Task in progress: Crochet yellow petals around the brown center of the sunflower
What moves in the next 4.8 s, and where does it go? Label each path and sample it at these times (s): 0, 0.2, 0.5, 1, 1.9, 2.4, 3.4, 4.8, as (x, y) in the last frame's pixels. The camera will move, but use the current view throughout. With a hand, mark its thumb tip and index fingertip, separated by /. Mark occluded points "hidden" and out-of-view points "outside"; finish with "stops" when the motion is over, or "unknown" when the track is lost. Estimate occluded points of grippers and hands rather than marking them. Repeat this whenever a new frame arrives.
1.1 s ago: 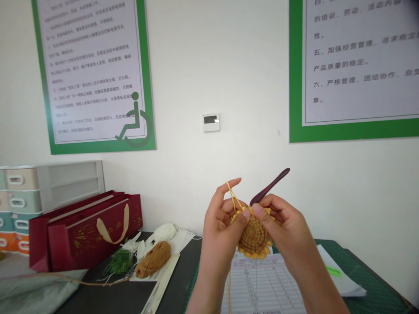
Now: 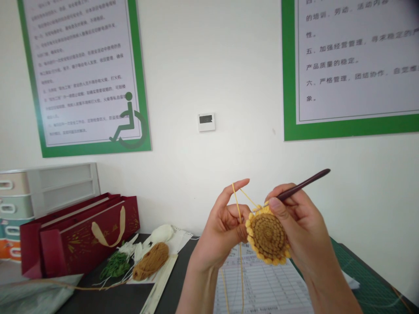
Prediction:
crocheted sunflower with yellow working yarn: (268, 235) (269, 236) (257, 237) (249, 237) (241, 218) (240, 215) (237, 212) (251, 244)
dark-handled crochet hook: (296, 188) (298, 189) (281, 191) (283, 198) (254, 181) (245, 175) (244, 177) (278, 198)
left hand: (259, 227)/(247, 181) (261, 231)/(247, 181) (247, 204)/(236, 175) (250, 208)/(231, 176) (236, 197)/(215, 175) (231, 195)/(210, 177) (229, 193)/(208, 177) (246, 218)/(213, 171)
right hand: (270, 196)/(272, 198) (270, 197)/(274, 197) (256, 203)/(260, 203) (255, 209)/(256, 210) (252, 201)/(250, 198) (247, 205)/(249, 208) (253, 196)/(248, 196) (259, 205)/(257, 211)

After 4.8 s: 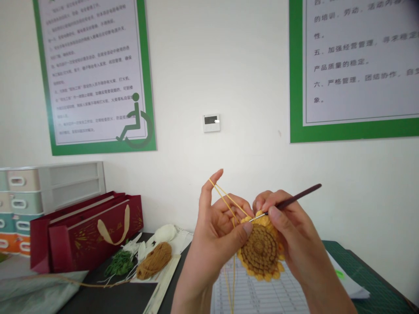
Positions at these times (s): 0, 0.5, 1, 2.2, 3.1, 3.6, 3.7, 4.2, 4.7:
crocheted sunflower with yellow working yarn: (261, 248) (261, 235) (280, 246) (274, 246) (269, 242) (261, 232) (260, 229) (252, 233) (255, 233)
dark-handled crochet hook: (288, 201) (290, 216) (290, 213) (292, 218) (286, 206) (298, 226) (296, 221) (296, 220) (290, 210)
left hand: (256, 221)/(221, 172) (258, 223)/(193, 170) (216, 194)/(218, 199) (266, 234)/(264, 214) (259, 237)/(251, 209) (261, 232)/(245, 202) (260, 229)/(244, 200) (245, 212)/(242, 203) (255, 231)/(242, 201)
right hand: (268, 208)/(266, 214) (257, 214)/(255, 215) (267, 222)/(266, 224) (262, 229)/(260, 229) (261, 220)/(259, 217) (262, 220)/(263, 222) (263, 218)/(265, 219) (261, 218)/(260, 219) (268, 215)/(262, 217)

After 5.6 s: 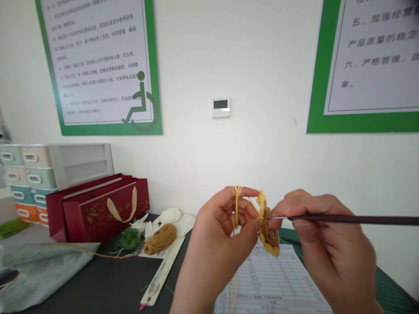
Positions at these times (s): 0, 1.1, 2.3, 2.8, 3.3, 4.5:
crocheted sunflower with yellow working yarn: (267, 227) (259, 210) (271, 222) (280, 234) (284, 243) (276, 258)
dark-handled crochet hook: (344, 219) (324, 257) (295, 201) (313, 226) (341, 264) (299, 206)
left hand: (264, 219)/(261, 196) (270, 213)/(256, 191) (272, 214)/(253, 220) (277, 221)/(244, 225) (295, 239)/(249, 222) (283, 234)/(258, 231)
right hand: (292, 218)/(285, 218) (276, 236)/(277, 231) (289, 195)/(288, 218) unknown

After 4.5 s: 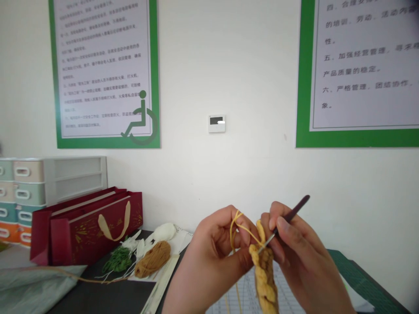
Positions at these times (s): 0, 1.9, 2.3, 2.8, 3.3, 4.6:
crocheted sunflower with yellow working yarn: (265, 272) (265, 243) (270, 259) (267, 264) (266, 268) (256, 227)
dark-handled crochet hook: (285, 222) hidden (317, 246) (318, 249) (327, 233) (269, 255)
left hand: (270, 249)/(249, 246) (272, 241)/(252, 207) (281, 251)/(251, 201) (273, 248)/(249, 207) (271, 246)/(252, 213) (264, 229)/(245, 204)

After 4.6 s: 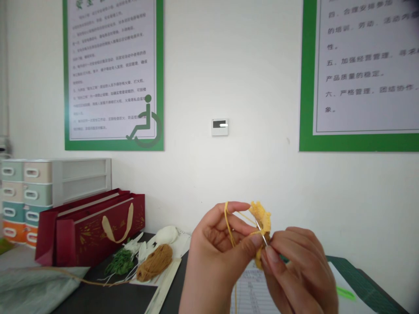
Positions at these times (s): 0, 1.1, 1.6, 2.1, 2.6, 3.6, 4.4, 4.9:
crocheted sunflower with yellow working yarn: (262, 231) (276, 254) (274, 275) (270, 281) (266, 271) (277, 275) (269, 278) (261, 270)
dark-handled crochet hook: (275, 260) hidden (346, 253) (350, 272) (305, 236) (327, 256) (325, 232) (343, 244)
left hand: (270, 234)/(250, 208) (277, 263)/(238, 238) (269, 266)/(238, 242) (266, 270)/(229, 244) (272, 259)/(233, 252) (274, 263)/(245, 234) (272, 246)/(251, 203) (267, 259)/(253, 212)

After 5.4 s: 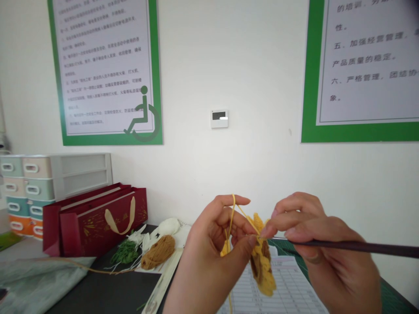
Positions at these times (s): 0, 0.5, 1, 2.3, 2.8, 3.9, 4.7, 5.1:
crocheted sunflower with yellow working yarn: (262, 257) (261, 260) (267, 245) (253, 230) (261, 241) (258, 239) (261, 227) (264, 243)
dark-handled crochet hook: (344, 246) (335, 286) (330, 266) (321, 260) (333, 243) (305, 269) (293, 261) (330, 220)
left hand: (259, 235)/(247, 203) (259, 232)/(241, 201) (265, 225)/(237, 193) (253, 210)/(222, 183) (256, 213)/(229, 186) (257, 217)/(227, 187) (259, 217)/(227, 182) (264, 218)/(236, 185)
right hand: (296, 244)/(287, 241) (283, 256)/(284, 266) (281, 243)/(281, 244) (284, 238)/(285, 241) (297, 226)/(293, 234) (274, 242)/(274, 255) (275, 239)/(268, 240) (303, 218)/(289, 223)

